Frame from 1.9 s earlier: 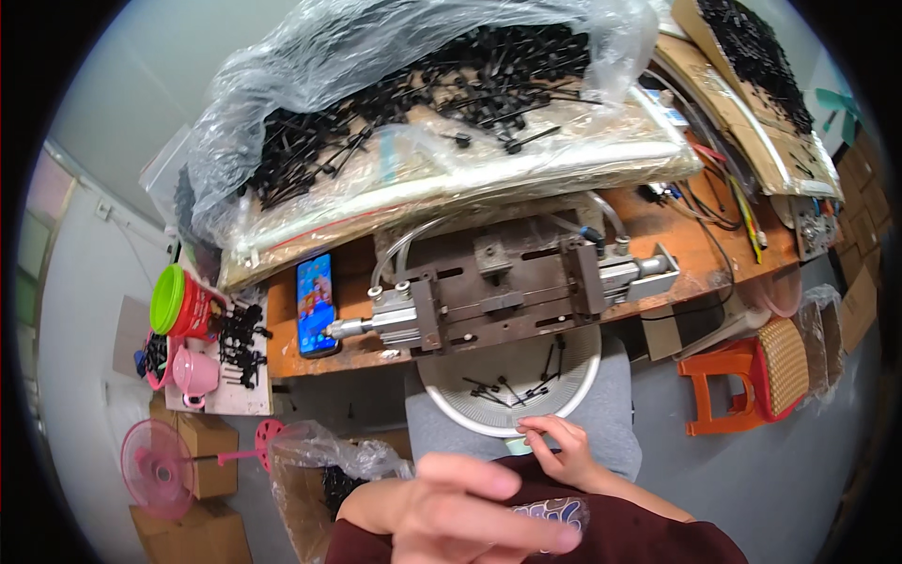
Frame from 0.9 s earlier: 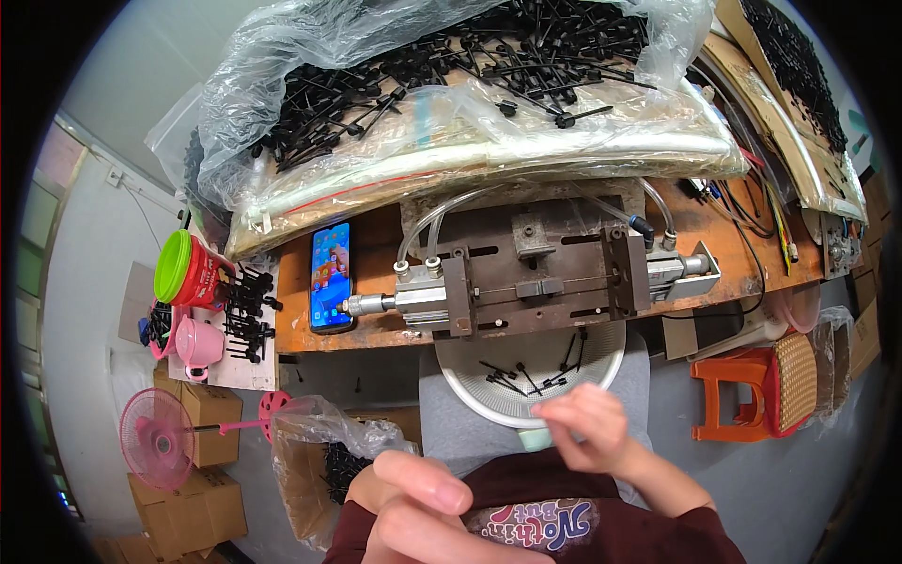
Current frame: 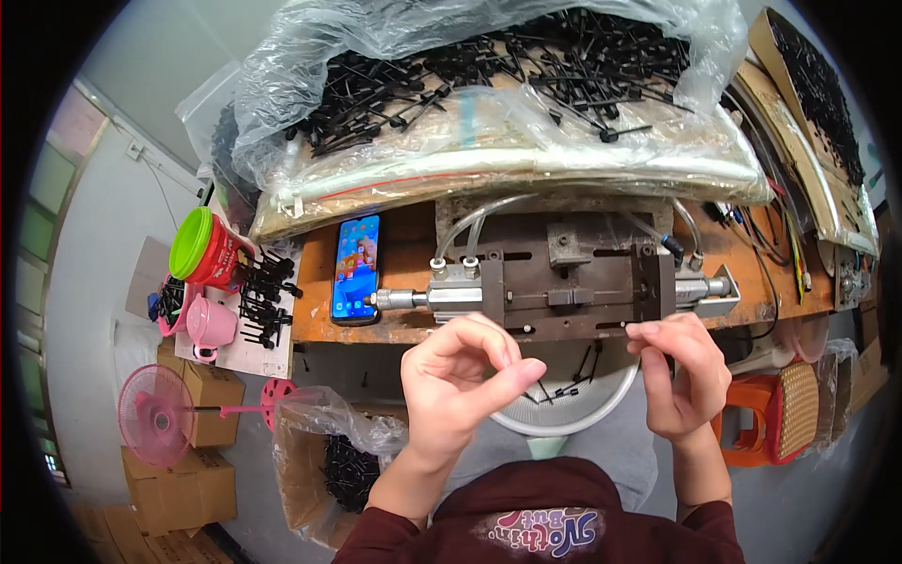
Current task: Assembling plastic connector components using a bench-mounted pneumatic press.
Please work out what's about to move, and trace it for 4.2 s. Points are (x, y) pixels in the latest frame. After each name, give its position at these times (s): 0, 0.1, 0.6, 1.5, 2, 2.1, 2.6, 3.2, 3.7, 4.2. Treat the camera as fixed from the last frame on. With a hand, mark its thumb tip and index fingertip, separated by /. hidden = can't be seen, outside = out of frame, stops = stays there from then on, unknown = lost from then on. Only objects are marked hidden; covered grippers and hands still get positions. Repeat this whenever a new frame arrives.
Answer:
black plastic connector stem: hidden hidden hidden hidden hidden hidden hidden hidden (654, 257) (592, 392)
left hand: (538, 384)/(503, 363) (515, 351)/(503, 352) (478, 323)/(524, 318) (300, 366)/(341, 341) (310, 371)/(298, 340) (346, 358)/(346, 341) (601, 157)/(566, 88) (603, 214)/(599, 177) (557, 356)/(529, 280) (571, 444)/(581, 413)
right hand: (643, 345)/(646, 331) (651, 342)/(653, 328) (645, 354)/(646, 340) (637, 389)/(634, 366) (631, 332)/(622, 307) (630, 245)/(631, 194) (694, 167)/(673, 148) (595, 83)/(595, 72) (664, 266)/(656, 256) (626, 340)/(611, 342)

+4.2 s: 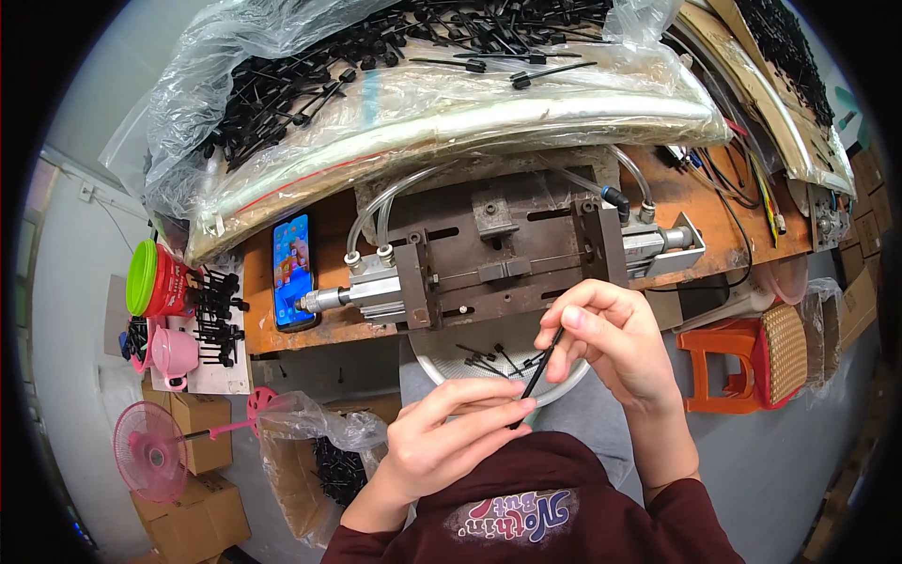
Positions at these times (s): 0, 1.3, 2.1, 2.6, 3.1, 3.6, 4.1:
black plastic connector stem: (537, 375) (549, 372) (537, 383) (511, 282) (508, 266) (508, 258) hidden
left hand: (526, 431)/(527, 399) (530, 440)/(529, 417) (527, 443)/(525, 419) (518, 354)/(514, 332) (521, 333)/(517, 313) (522, 330)/(519, 312) (549, 427)/(540, 370)
right hand: (567, 314)/(552, 317) (570, 318)/(556, 330) (551, 342)/(540, 346) (557, 333)/(551, 313) (572, 343)/(568, 326) (503, 37)/(520, 10) (488, 36)/(491, 22)

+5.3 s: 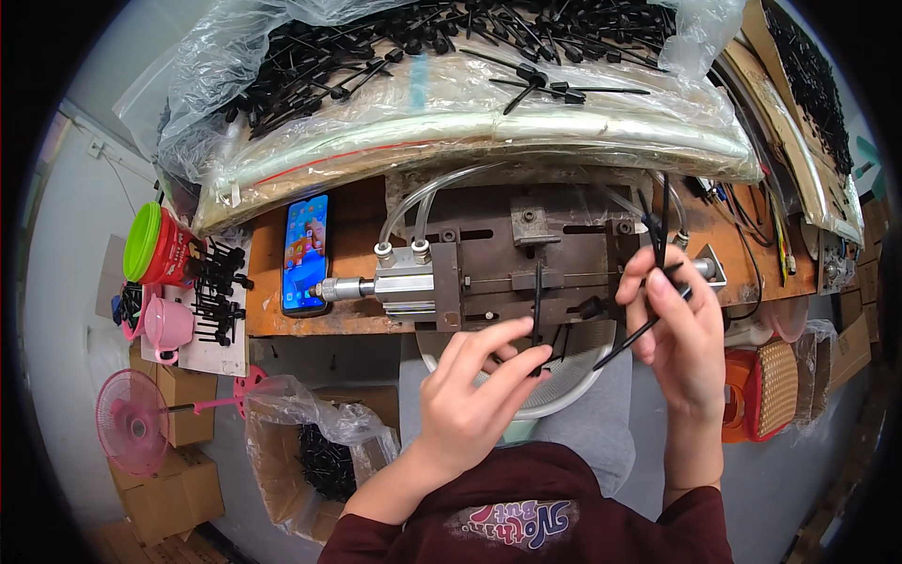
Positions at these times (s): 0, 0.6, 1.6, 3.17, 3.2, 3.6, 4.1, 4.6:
black plastic connector stem: (537, 303) (537, 274) (539, 305) hidden hidden hidden hidden hidden
black plastic connector stem: (603, 306) (610, 332) (609, 361) (535, 273) (535, 273) (537, 294) hidden hidden
black plastic connector stem: hidden hidden hidden hidden hidden hidden (570, 380) (520, 374)
bunch of black plastic connector stems: (657, 275) (667, 321) (630, 351) (640, 341) (640, 342) (606, 358) (594, 373) (640, 380)
left hand: (534, 377)/(541, 348) (536, 340)/(542, 319) (569, 418)/(582, 387) (546, 345)/(542, 324) (546, 344)/(541, 324) (572, 385)/(574, 356) (559, 405)/(561, 370) (522, 404)/(525, 388)
right hand: (655, 271)/(632, 263) (672, 312)/(651, 304) (639, 340)/(610, 331) (646, 331)/(618, 314) (644, 332)/(616, 317) (608, 339)/(593, 345) (599, 350)/(582, 361) (638, 360)/(624, 372)

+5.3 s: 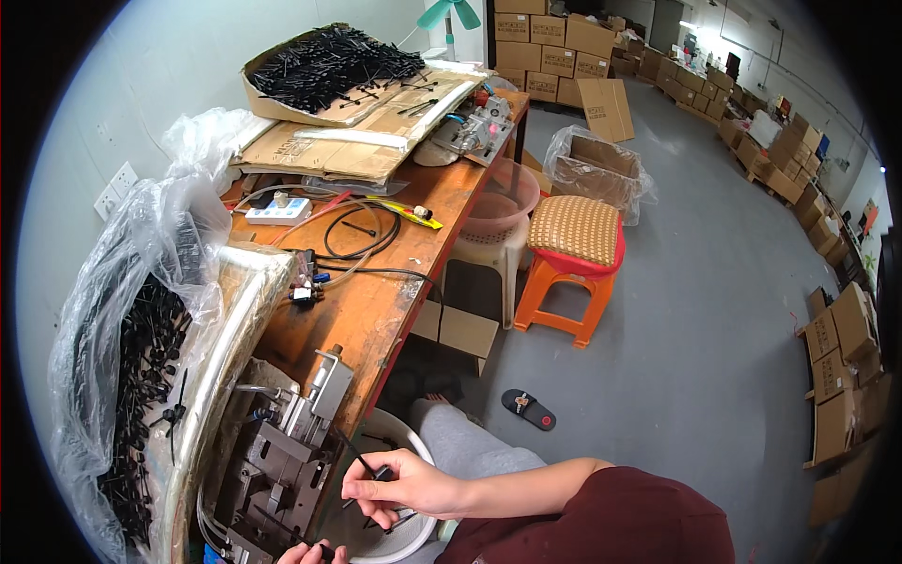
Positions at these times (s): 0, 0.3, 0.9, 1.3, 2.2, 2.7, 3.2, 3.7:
black plastic connector stem: (303, 539) (296, 530) (289, 516) (285, 507) (277, 490) (290, 499) hidden hidden
black plastic connector stem: hidden hidden hidden hidden (337, 487) (351, 515) (282, 495) (279, 488)
bunch of black plastic connector stems: (375, 474) (375, 479) (375, 484) (382, 481) (352, 495) (357, 515) (346, 470) (337, 479)
left hand: (331, 549)/(312, 544) (334, 550)/(317, 544) (332, 563)/(306, 555) (342, 532)/(315, 524) (326, 514)/(309, 508) (364, 531)/(331, 524) (328, 526)/(306, 511) (324, 521)/(307, 509)
right hand: (348, 485)/(346, 495) (348, 496)/(339, 502) (349, 501)/(333, 501) (365, 493)/(350, 490) (349, 499)/(332, 495) (348, 508)/(315, 497) (343, 476)/(337, 479) (342, 477)/(347, 482)

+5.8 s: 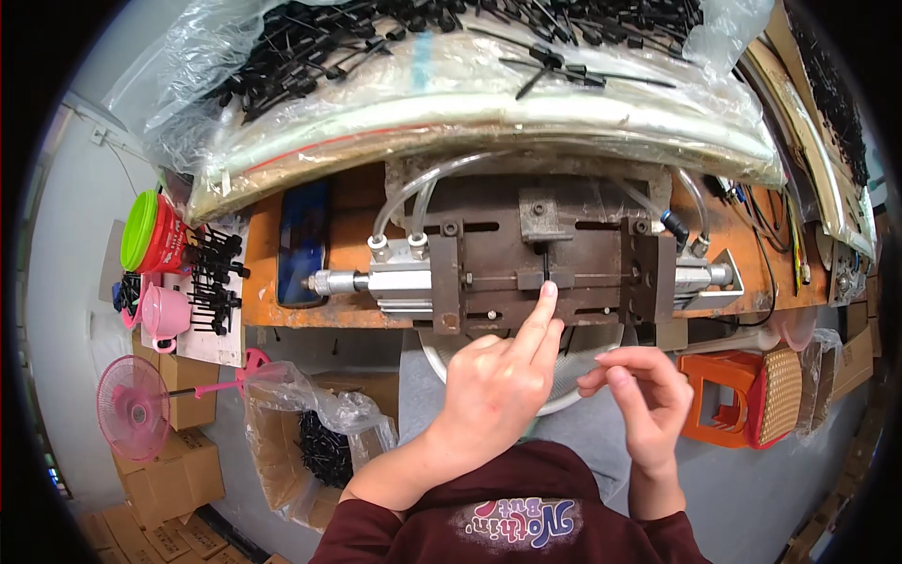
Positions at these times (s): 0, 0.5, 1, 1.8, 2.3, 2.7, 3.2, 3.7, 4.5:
bunch of black plastic connector stems: (547, 268) (555, 303) hidden hidden hidden hidden hidden hidden hidden
black plastic connector stem: hidden hidden hidden hidden (556, 408) (550, 281) (546, 269) (545, 296) hidden
black plastic connector stem: hidden hidden hidden hidden (640, 388) (660, 338) (627, 366) (601, 367) (546, 268)
bunch of black plastic connector stems: hidden hidden (554, 37) outside (644, 380) (669, 335) (644, 357) (636, 353) (658, 351)
left hand: (540, 350)/(547, 328) (547, 398)/(556, 378) (532, 444)/(560, 393) (529, 414)/(533, 368) (520, 443)/(535, 386) (541, 366)/(548, 344) (542, 349)/(545, 326) (565, 399)/(578, 367) (541, 350)/(549, 324)
right hand: (611, 368)/(601, 357) outside (528, 39)/(550, 27) outside (652, 383)/(632, 384) (676, 328)/(657, 330) (630, 349)/(626, 349) (597, 354)/(604, 352) (626, 342)/(622, 335)

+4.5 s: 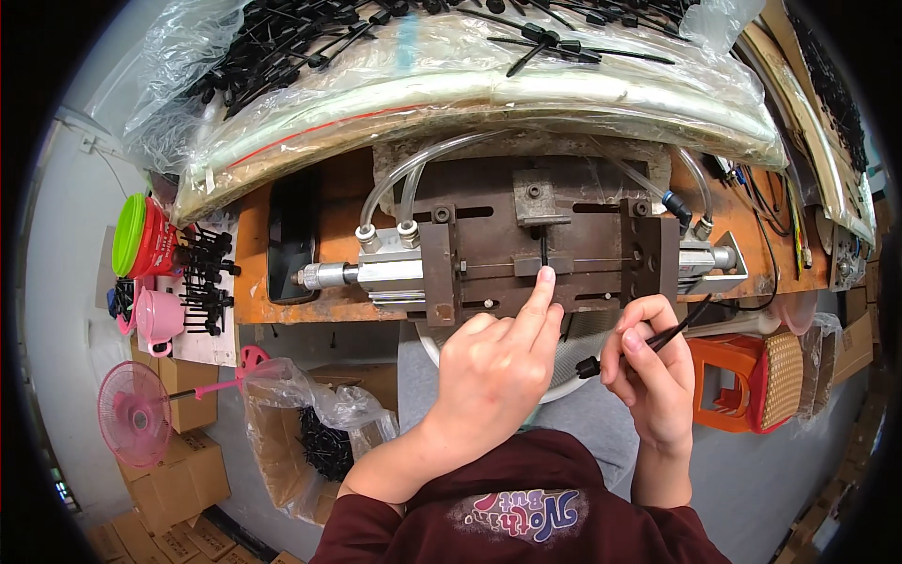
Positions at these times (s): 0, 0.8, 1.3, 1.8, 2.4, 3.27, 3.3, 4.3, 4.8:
black plastic connector stem: (609, 360) (545, 289) (544, 258) (546, 277) hidden hidden hidden hidden hidden
bunch of black plastic connector stems: (662, 338) (676, 338) (657, 342) (613, 350) (540, 255) (545, 250) (542, 249) hidden hidden
bunch of black plastic connector stems: (540, 37) (540, 37) (540, 37) (540, 37) (540, 37) outside outside (630, 361) (652, 367)
black plastic connector stem: hidden hidden hidden hidden hidden hidden hidden (548, 290) (542, 255)
left hand: (541, 339)/(549, 312) (547, 371)/(552, 340) (547, 337)/(550, 312) (566, 380)/(565, 351) (541, 345)/(547, 322) (542, 337)/(547, 316) (542, 337)/(547, 315) (548, 364)/(552, 335) (548, 337)/(549, 315)
right hand: (630, 330)/(625, 323) (662, 318)/(618, 331) (669, 336)/(617, 363) (592, 349)/(576, 329) (609, 15)/outside outside outside (595, 372)/(610, 328) (624, 378)/(632, 373)

